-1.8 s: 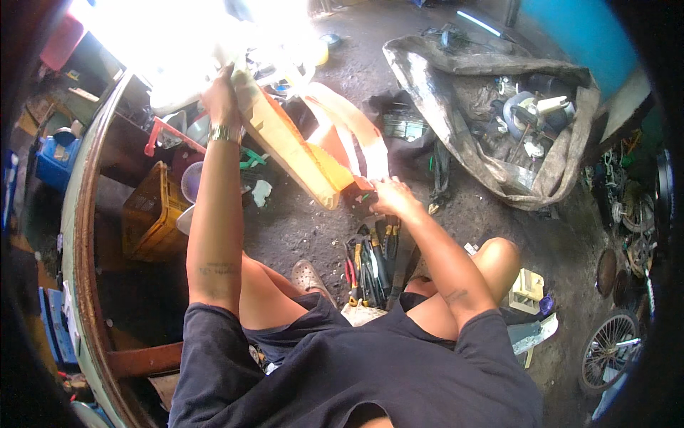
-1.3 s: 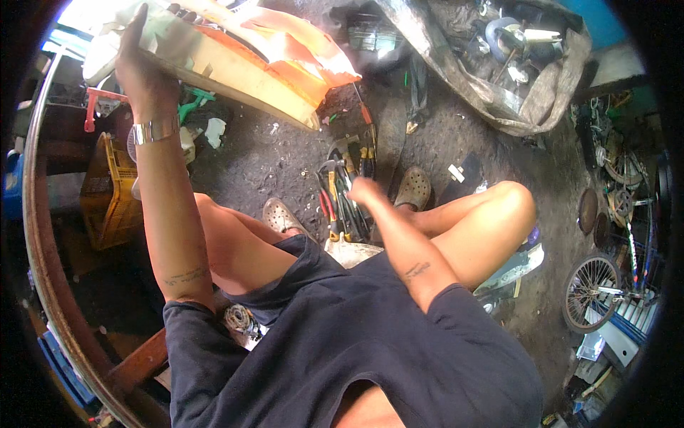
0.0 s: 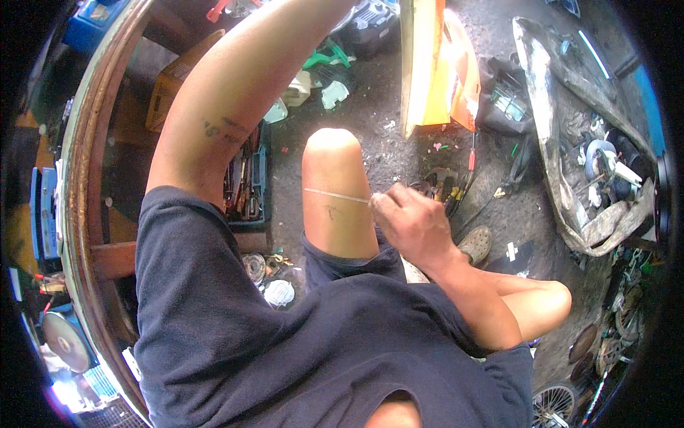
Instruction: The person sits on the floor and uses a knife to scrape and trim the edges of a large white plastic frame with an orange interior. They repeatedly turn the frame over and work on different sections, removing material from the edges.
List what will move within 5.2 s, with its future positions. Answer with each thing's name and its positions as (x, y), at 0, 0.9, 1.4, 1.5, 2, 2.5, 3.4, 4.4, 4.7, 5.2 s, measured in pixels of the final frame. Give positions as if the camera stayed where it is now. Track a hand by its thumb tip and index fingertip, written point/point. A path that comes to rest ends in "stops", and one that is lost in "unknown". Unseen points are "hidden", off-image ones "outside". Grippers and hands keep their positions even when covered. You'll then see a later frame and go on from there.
white plastic frame with orange interior: (436, 59) (434, 55) (412, 50) (456, 26) (427, 16) (454, 23) (443, 26) (432, 17) (441, 25) (443, 19)
dark-handled knife: (358, 200) (493, 195) (534, 207) (518, 184) (440, 106) (455, 94) (442, 83) (445, 58) (440, 94) (435, 66)
left hand: outside outside outside outside (412, 5)/outside (434, 72)/(420, 38) (418, 60)/(400, 28) (403, 44)/(393, 25) (408, 56)/(396, 27) (407, 39)/(395, 17)
right hand: (383, 210)/(382, 201) (498, 203)/(491, 203) (542, 195)/(534, 196) (522, 181)/(517, 181) (448, 123)/(442, 124) (454, 119)/(462, 120) (444, 114)/(453, 102) (452, 105)/(459, 97) (442, 138)/(447, 128) (440, 105)/(445, 95)

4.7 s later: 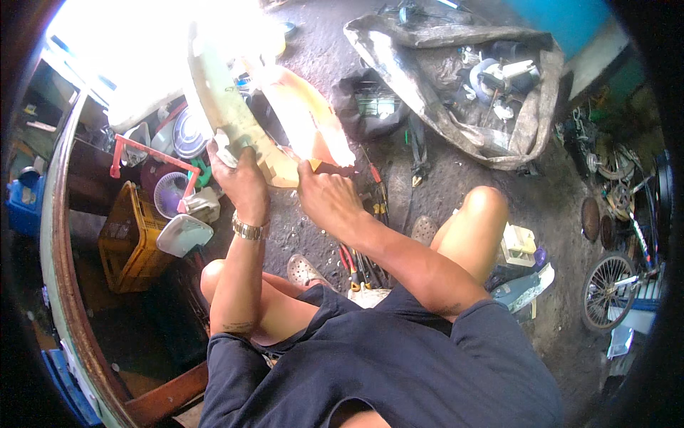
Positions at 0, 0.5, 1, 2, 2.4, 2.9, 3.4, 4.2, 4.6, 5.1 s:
white plastic frame with orange interior: (254, 107) (250, 103) (240, 112) (258, 104) (274, 95) (268, 98) (260, 111) (241, 105) (253, 99) (256, 99)
dark-handled knife: (291, 156) (270, 141) (294, 167) (276, 142) (295, 128) (292, 141) (309, 120) (235, 107) (256, 72) (235, 60)
left hand: (245, 151)/(226, 133) (233, 142)/(219, 128) (223, 143)/(213, 129) (235, 129)/(223, 118) (253, 123)/(240, 107) (246, 131)/(229, 114) (222, 134)/(212, 116) (195, 80)/(190, 72) (207, 59)/(191, 62) (200, 49)/(186, 54)
right hand: (312, 188)/(313, 177) (291, 168)/(291, 156) (309, 180)/(317, 179) (287, 162)/(294, 153) (307, 144)/(312, 144) (296, 159)/(303, 151) (303, 135)/(308, 133) (248, 110)/(249, 106) (256, 96)/(260, 91) (243, 82)/(255, 73)

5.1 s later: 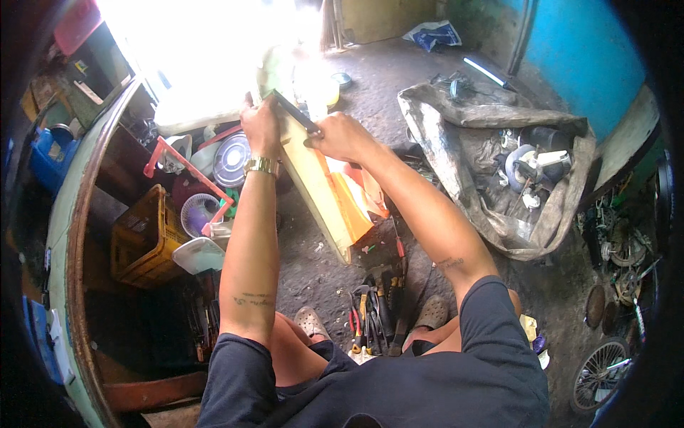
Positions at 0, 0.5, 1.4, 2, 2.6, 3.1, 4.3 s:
white plastic frame with orange interior: (312, 160) (320, 156) (295, 180) (317, 212) (317, 188) (317, 199) (317, 196)
dark-handled knife: (300, 117) (313, 146) hidden hidden hidden hidden hidden
left hand: (270, 95)/(253, 92) (285, 85)/(285, 82) (273, 142)/(273, 139) (273, 123)/(260, 122) (287, 126)/(265, 116) (281, 122)/(269, 120) (267, 109)/(246, 101)
right hand: (304, 142)/(316, 135) (324, 137)/(328, 132) (345, 243)/(352, 217) (308, 163)/(315, 157) (338, 193)/(341, 153) (324, 176)/(328, 171) (377, 323)/(382, 320)

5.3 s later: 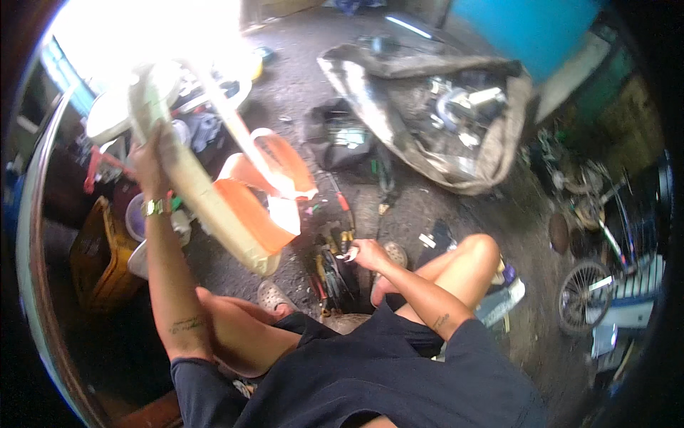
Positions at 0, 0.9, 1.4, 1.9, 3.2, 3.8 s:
white plastic frame with orange interior: (219, 171) (236, 168) (244, 168) (255, 189) (251, 187) (232, 166)
small curved scrap strip: (349, 254) (575, 195) (528, 216) stops
left hand: (153, 126)/(150, 121) (173, 124)/(175, 118) (213, 117)/(207, 120) (224, 129)/(213, 132) (208, 122)/(205, 127) (217, 143)/(211, 143)
right hand: (351, 253)/(354, 250) (578, 214)/(587, 202) (260, 183)/(240, 144) (252, 159)/(259, 153) (294, 234)/(293, 226) (256, 188)/(256, 165)

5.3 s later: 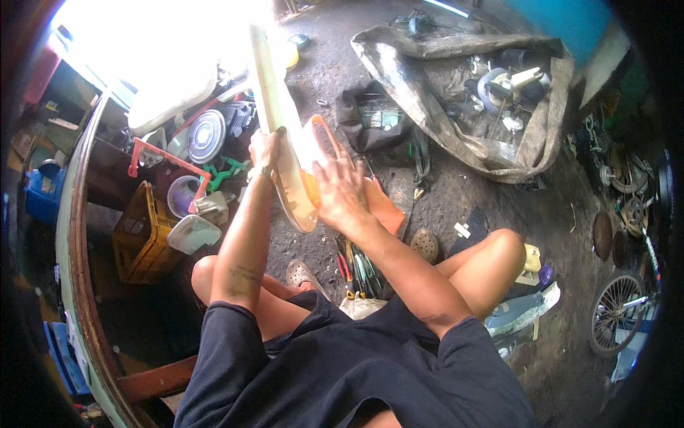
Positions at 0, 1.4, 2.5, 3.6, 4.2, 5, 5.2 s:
white plastic frame with orange interior: (294, 144) (319, 140) (298, 131) (296, 139) (338, 122) (341, 137) (341, 137)
dirty white rag: hidden hidden hidden hidden hidden (340, 93) (327, 155)
left hand: (280, 129)/(272, 134) (300, 113)/(295, 119) (165, 171)/(197, 150) (212, 363)/(208, 361) unknown
right hand: (324, 194)/(318, 159) (328, 191)/(319, 175) (335, 169)/(338, 149) (317, 132)/(324, 117) (379, 118)/(389, 103) (322, 72)/(308, 54) (313, 164)/(321, 133)

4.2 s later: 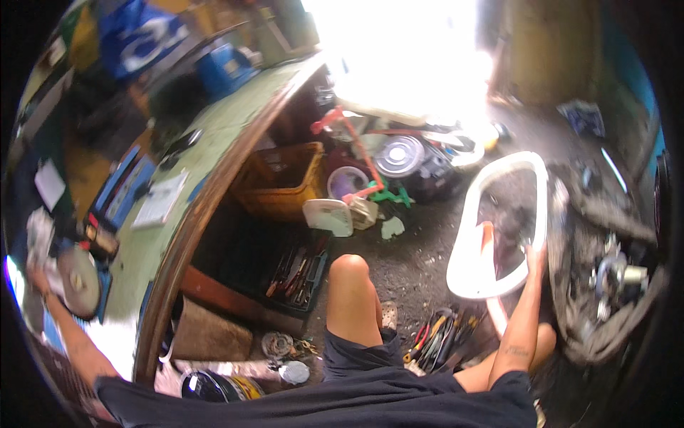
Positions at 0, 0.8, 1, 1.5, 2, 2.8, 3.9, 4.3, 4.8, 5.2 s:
white plastic frame with orange interior: (498, 227) (502, 247) stops
dirty white rag: (41, 235) (544, 225) (498, 254) (512, 285) (477, 274) (404, 278) (533, 246) (490, 277) (446, 243) (488, 229)
left hand: (49, 227)/(44, 229) (542, 172)/(545, 157) (522, 206)/(514, 188) (495, 268)/(519, 287) (472, 285)/(477, 283) (319, 271)/(330, 267) (456, 266)/(500, 276) (467, 279)/(473, 264) (441, 202)/(456, 208) (464, 276)/(471, 219)
right hand: (527, 245)/(540, 238) (551, 211)/(544, 186) (499, 257)/(511, 239) (530, 250)/(536, 239) (462, 256)/(474, 238) (427, 226)/(437, 223) (562, 240)/(558, 227) (489, 246)/(494, 234) (500, 239)/(506, 225) (492, 237)/(500, 217)

